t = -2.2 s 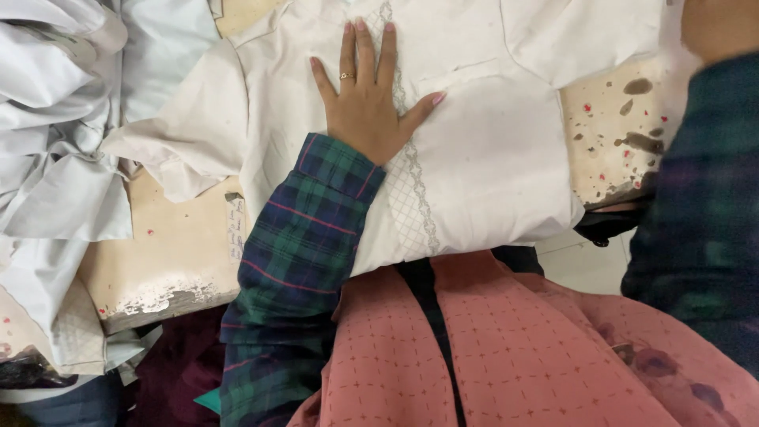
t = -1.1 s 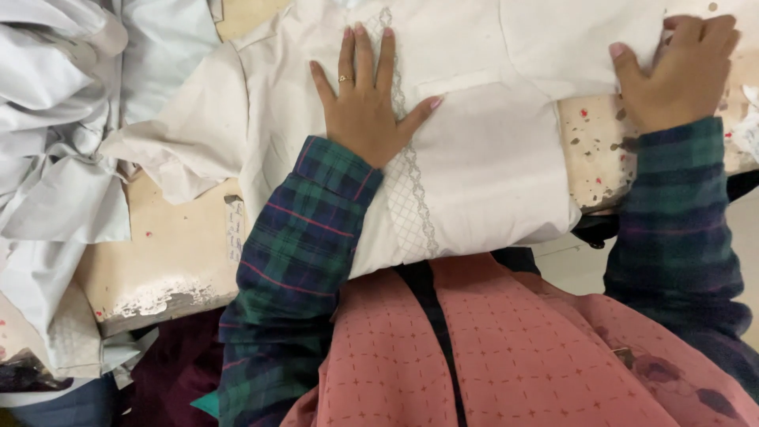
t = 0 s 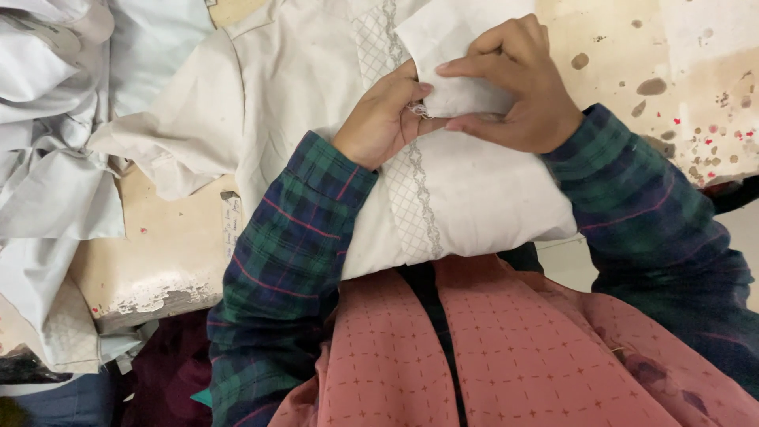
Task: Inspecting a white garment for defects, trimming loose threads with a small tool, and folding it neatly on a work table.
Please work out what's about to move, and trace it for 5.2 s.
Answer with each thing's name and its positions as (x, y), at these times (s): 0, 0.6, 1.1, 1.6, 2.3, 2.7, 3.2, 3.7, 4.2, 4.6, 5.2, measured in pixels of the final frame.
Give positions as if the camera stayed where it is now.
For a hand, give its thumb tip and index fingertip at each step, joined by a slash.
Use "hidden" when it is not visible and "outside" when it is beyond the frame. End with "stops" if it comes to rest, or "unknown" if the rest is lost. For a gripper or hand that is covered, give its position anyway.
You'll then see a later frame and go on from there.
cream short-sleeved embroidered shirt: (417, 145) (418, 143) (413, 148) (413, 148) (391, 137) (395, 133) (388, 148) (403, 155) stops
left hand: (430, 87)/(455, 60) (441, 82)/(412, 22) (425, 74)/(413, 23) (382, 66)/(372, 17) (170, 193)/(173, 201) (187, 214)/(179, 225) (317, 169)/(309, 155) (392, 206)/(378, 165) (383, 210)/(385, 180) (350, 202)/(373, 161) (360, 182)/(362, 197)
right hand: (448, 119)/(443, 74) (583, 106)/(628, 42) (459, 147)/(466, 63) (399, 218)/(384, 149) (389, 228)/(366, 173) (389, 228)/(366, 174) (393, 221)/(373, 167) (393, 136)/(359, 110) (404, 111)/(374, 92) (398, 101)/(390, 59) (419, 75)/(414, 75)

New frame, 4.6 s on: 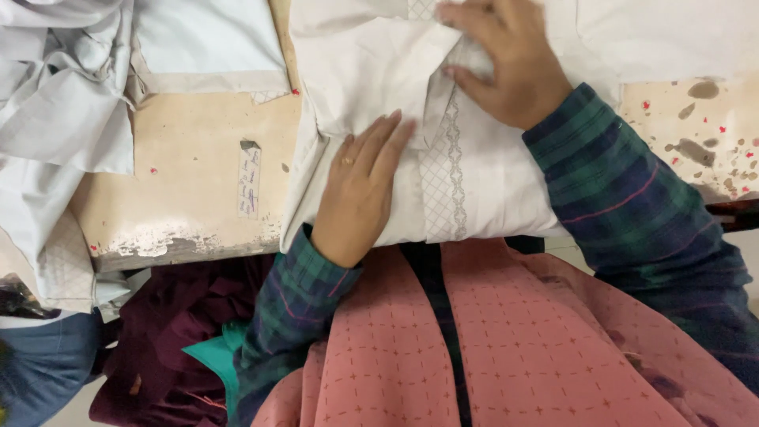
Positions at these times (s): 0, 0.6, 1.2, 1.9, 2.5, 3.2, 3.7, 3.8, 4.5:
left hand: (378, 164)/(410, 123) (398, 141)/(396, 158) (424, 180)/(419, 160) (429, 199)/(430, 146) stops
right hand: (442, 64)/(444, 14) (470, 38)/(466, 36) (454, 83)/(423, 53) (430, 92)/(415, 66) (434, 94)/(417, 69) (434, 95)/(417, 69) (435, 96)/(417, 68) (435, 97)/(415, 66) (434, 96)/(414, 62)

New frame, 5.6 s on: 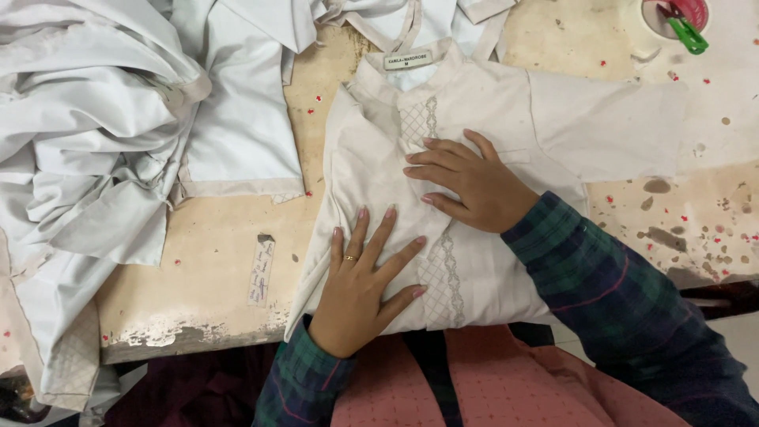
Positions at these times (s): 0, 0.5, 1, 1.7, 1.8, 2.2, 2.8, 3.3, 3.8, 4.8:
cream short-sleeved embroidered shirt: (436, 208) (436, 208) (436, 208) (436, 208) (436, 208) (436, 208) (436, 208) (436, 208) (440, 207) (484, 46)
left hand: (424, 287)/(424, 239) (425, 287)/(425, 240) (424, 288)/(425, 241) (425, 287)/(425, 241) (425, 287)/(425, 240) (425, 287)/(425, 239) (427, 289)/(423, 238) (431, 263)/(408, 209) (420, 243)/(405, 193) (165, 111)/outside
right hand: (426, 198)/(406, 173) (427, 198)/(406, 172) (426, 199)/(406, 173) (426, 199)/(406, 172) (426, 198)/(406, 172) (426, 198)/(407, 173) (426, 199)/(409, 174) (368, 202)/(344, 173) (402, 120)/(383, 88) outside

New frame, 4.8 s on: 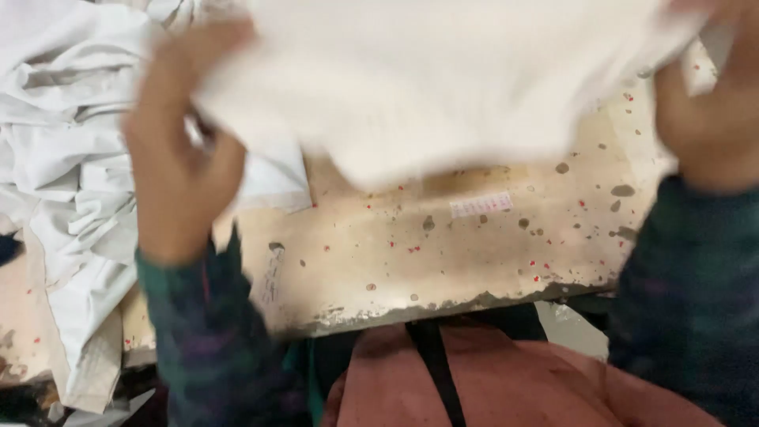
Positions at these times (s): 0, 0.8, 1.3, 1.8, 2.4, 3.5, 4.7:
cream short-sleeved embroidered shirt: (445, 77) (433, 187) (433, 188) (424, 192) (426, 186) (441, 189) (430, 192)
left hand: (212, 128)/(240, 31) (456, 278)/(435, 219) (457, 279)/(435, 221) (274, 262)/(256, 228) (398, 318)/(401, 245) (393, 256)/(379, 236) (280, 256)/(205, 230)
right hand: (668, 31)/outside (607, 181)/(633, 149) (586, 197)/(591, 164) (487, 244)/(485, 195) (485, 242)/(482, 193) (484, 241)/(481, 194) (546, 212)/(548, 179)

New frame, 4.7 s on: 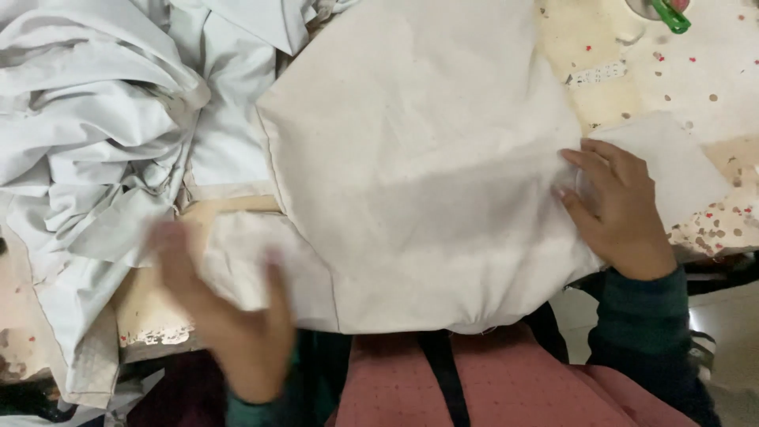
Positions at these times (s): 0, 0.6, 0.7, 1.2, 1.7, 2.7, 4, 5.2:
cream short-sleeved embroidered shirt: (433, 172) (372, 191) (371, 190) (398, 183) (466, 254) (348, 127) (451, 168) (502, 146)
left hand: (267, 256)/(178, 233) (174, 255)/(130, 234) (190, 279)/(162, 244) (409, 327)/(407, 314) (276, 255)/(291, 241) (75, 210)/(46, 193) (274, 197)/(249, 180) (399, 250)/(408, 240)
right hand: (561, 193)/(565, 155) (538, 183)/(511, 159) (550, 165)/(523, 140) (633, 123)/(624, 115) (685, 104)/(682, 100) (652, 115)/(680, 57) (432, 284)/(417, 243) (426, 242)/(425, 221)

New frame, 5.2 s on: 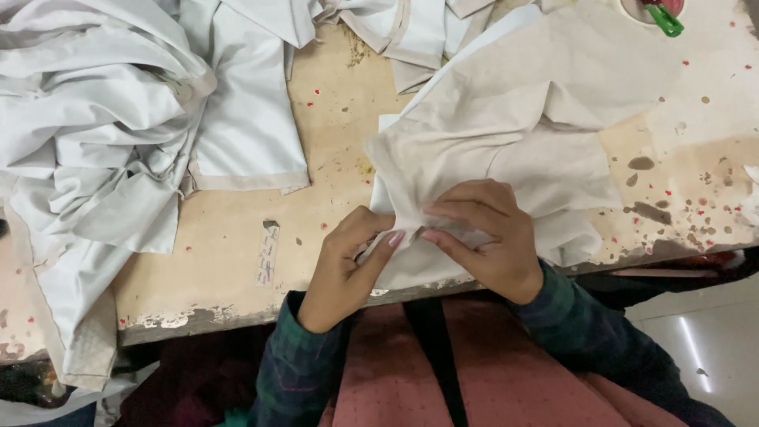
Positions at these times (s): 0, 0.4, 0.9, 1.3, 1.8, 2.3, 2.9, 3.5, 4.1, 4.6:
cream short-sleeved embroidered shirt: (504, 136) (502, 132) (524, 120) (535, 117) (519, 126) (515, 126) stops
left hand: (401, 236)/(410, 227) (404, 233)/(405, 215) (388, 211)/(405, 175) (403, 203)/(415, 186) (397, 209)/(408, 221) (397, 204)/(424, 210) (415, 225)/(421, 216) (406, 214)/(401, 209) (392, 211)/(390, 208) (391, 210)/(388, 205)
right hand: (427, 230)/(427, 208) (427, 207)/(428, 199) (456, 96)/(456, 99) (460, 95)/(460, 100) (437, 194)/(429, 203) (442, 199)/(426, 214) (446, 201)/(427, 219) (469, 207)/(483, 192) (502, 211)/(505, 205) (504, 218)/(503, 220)

